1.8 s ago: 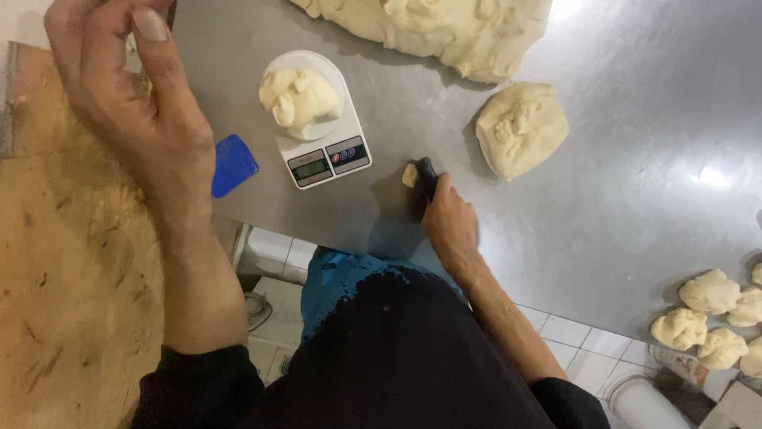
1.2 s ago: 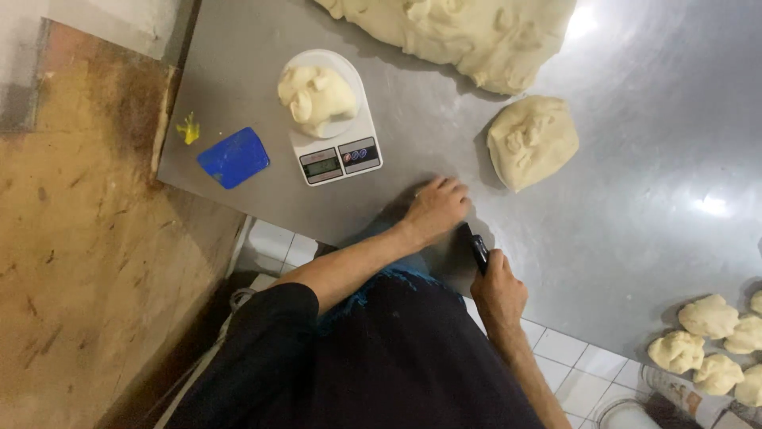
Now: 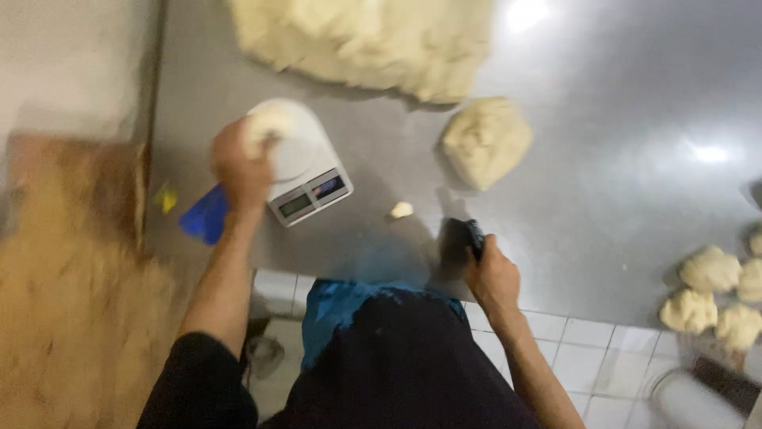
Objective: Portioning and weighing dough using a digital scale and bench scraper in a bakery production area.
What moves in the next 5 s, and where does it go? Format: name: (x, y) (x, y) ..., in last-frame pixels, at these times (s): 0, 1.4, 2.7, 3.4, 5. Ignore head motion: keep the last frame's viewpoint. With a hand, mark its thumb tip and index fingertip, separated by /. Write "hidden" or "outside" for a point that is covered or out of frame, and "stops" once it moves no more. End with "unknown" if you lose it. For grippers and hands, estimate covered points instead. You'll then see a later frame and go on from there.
metal bench scraper with black handle: (461, 241) (563, 153) (462, 220) (423, 189) hidden
dough portion with a pointed end: (262, 129) (655, 171) stops
rounded chunk of dough: (487, 141) (496, 130) (449, 172) (467, 168) (467, 168)
oval folded dough portion: hidden hidden (378, 221) (319, 201) hidden
left hand: (287, 136)/(259, 110) (503, 173)/(509, 138) (378, 243)/(383, 227) (329, 219)/(311, 193) (295, 190)/(291, 169)
right hand: (473, 246)/(488, 247) (561, 160)/(573, 153) (466, 226)/(482, 218) (421, 199)/(437, 190) (272, 235)/(276, 225)

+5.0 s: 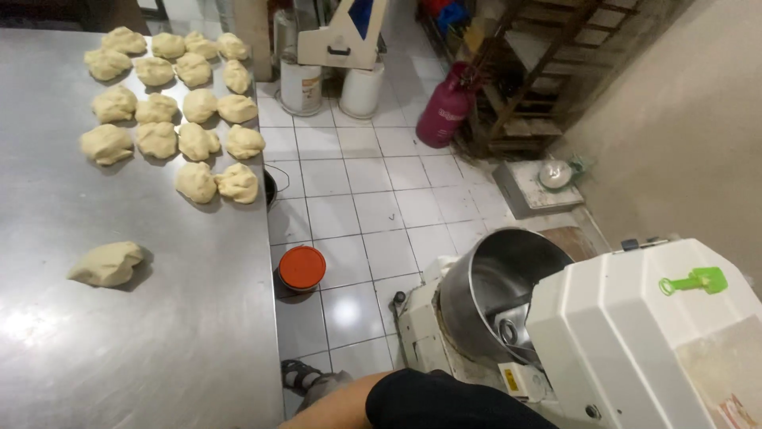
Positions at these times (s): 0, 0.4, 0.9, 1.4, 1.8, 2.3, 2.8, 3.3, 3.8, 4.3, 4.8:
metal bench scraper with black handle: hidden (366, 316) (361, 340) (358, 348) (338, 342) (224, 372) (148, 342) (73, 370) (62, 305) (246, 333) (221, 334)
oval folded dough portion: hidden (140, 356) (140, 356) (122, 381) (92, 417) (79, 414) (94, 389) (82, 396) (65, 428) stops
small torn piece of dough: hidden outside outside (91, 425) (192, 360) hidden hidden hidden hidden hidden hidden
left hand: (189, 393)/(179, 375) outside outside (117, 398)/(91, 388) (204, 371)/(175, 362) (100, 383)/(49, 395) (119, 369)/(82, 355) (105, 374)/(83, 376) (81, 402)/(45, 399) outside/(105, 392) (74, 427)/(111, 386)
right hand: outside/(211, 419) (353, 329)/(360, 308) (354, 343)/(370, 324) (348, 350)/(363, 332) (329, 346)/(344, 327) (216, 378)/(225, 344) (139, 345)/(143, 323) (93, 367)/(76, 357) (77, 309)/(71, 295) (232, 331)/(241, 304) (208, 336)/(224, 316)

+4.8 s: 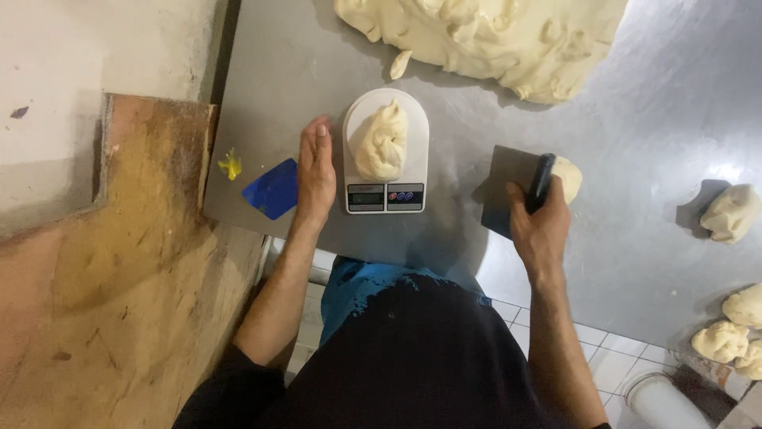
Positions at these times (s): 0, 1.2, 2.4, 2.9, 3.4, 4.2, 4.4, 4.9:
metal bench scraper with black handle: (518, 191) (683, 312) (648, 217) (537, 196) (515, 214) (558, 256) (587, 281) (588, 255)
rounded chunk of dough: (562, 180) (562, 180) (536, 188) (493, 204) (528, 200) (528, 200) (528, 200) (514, 204)
oval folded dough portion: (381, 142) (399, 136) outside stops
left hand: (319, 130)/(327, 119) (508, 180)/(508, 140) (545, 224)/(549, 190) (485, 236)/(497, 220) (484, 234)/(498, 216) (460, 179)/(449, 133) (529, 205)/(521, 172) (509, 229)/(494, 208)
right hand: (515, 184)/(531, 181) (660, 298)/(663, 296) (606, 218)/(623, 208) (527, 202)/(546, 192) (520, 229)/(533, 221) (543, 252)/(564, 252) (570, 268)/(587, 265) (572, 241)/(589, 234)

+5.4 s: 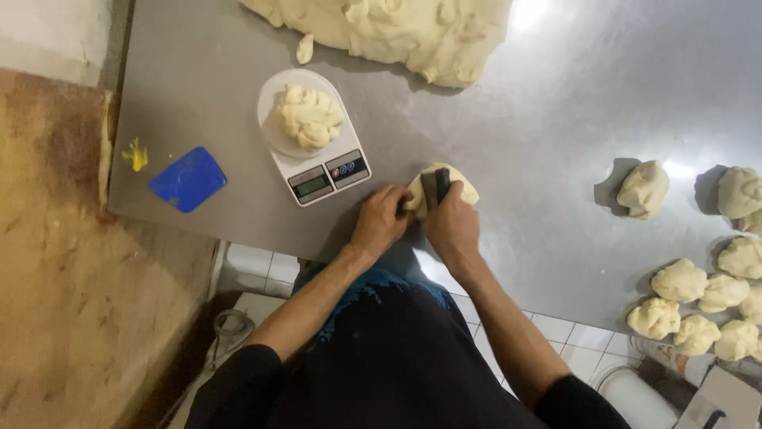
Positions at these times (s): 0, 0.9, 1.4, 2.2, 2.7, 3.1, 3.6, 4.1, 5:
metal bench scraper with black handle: (437, 191) (482, 216) (498, 194) (485, 182) stops
rounded chunk of dough: (442, 188) (448, 184) (458, 181) (440, 183) stops
lumpy dough portion: (310, 116) (310, 116) (310, 116) (310, 116) (298, 102) (304, 107) (297, 119) stops
left hand: (408, 211)/(407, 192) (433, 182)/(415, 152) (453, 194)/(439, 173) (320, 170)/(284, 138) (317, 99)/(288, 61) (316, 102)/(313, 83) (235, 69)/(238, 43) (102, 89)/(127, 72) (179, 143)/(178, 123)
right hand: (430, 192)/(450, 187) (483, 210)/(501, 206) (496, 192)/(511, 189) (466, 165)/(483, 146) (310, 120)/(304, 98) (316, 121)/(329, 119) (400, 27)/(407, 3) (413, 121)/(415, 118) (435, 68)/(440, 61)

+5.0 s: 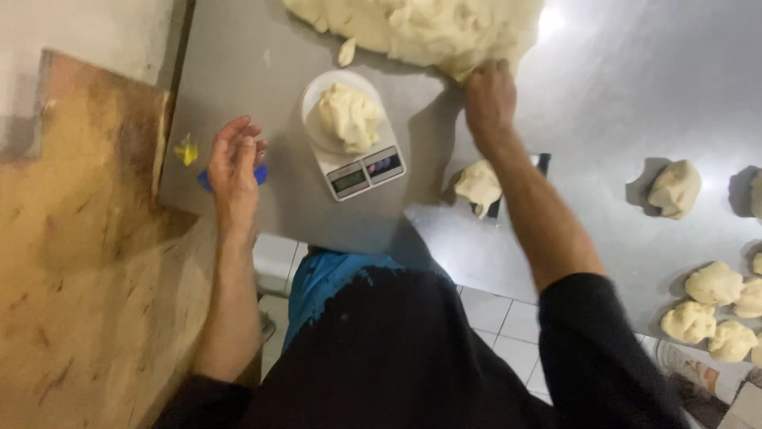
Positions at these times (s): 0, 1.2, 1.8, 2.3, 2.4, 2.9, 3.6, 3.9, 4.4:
left hand: (250, 141)/(248, 123) (250, 150)/(253, 138) (266, 151)/(268, 138) (275, 142)/(277, 129) (266, 144)/(267, 130) (318, 96)/(316, 75) (258, 123)/(264, 108) (352, 99)/(358, 92) outside
right hand: (476, 75)/(480, 69) (499, 93)/(490, 95) (450, 169)/(449, 171) (368, 103)/(370, 90) (375, 95)/(375, 79) (319, 113)/(305, 88) (401, 96)/(403, 84) (362, 104)/(364, 84) (358, 129)/(354, 108)

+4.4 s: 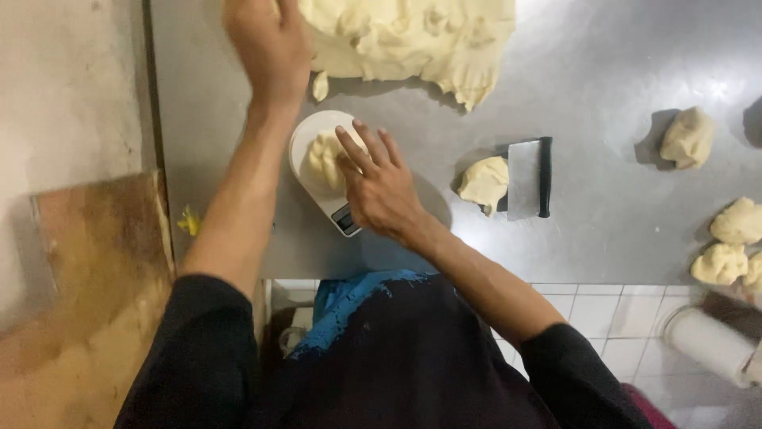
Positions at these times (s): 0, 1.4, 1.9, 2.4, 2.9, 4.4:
dough portion with a pointed end: (687, 137) (687, 137) (687, 137) (687, 137) (687, 137) outside
lumpy dough portion: (332, 160) (663, 213) (644, 203) stops
round dough portion: (737, 222) (737, 222) outside outside outside outside
left hand: outside (449, 125)/(454, 102) outside outside outside outside
right hand: (351, 172)/(342, 153) (708, 250)/(746, 249) outside outside outside outside

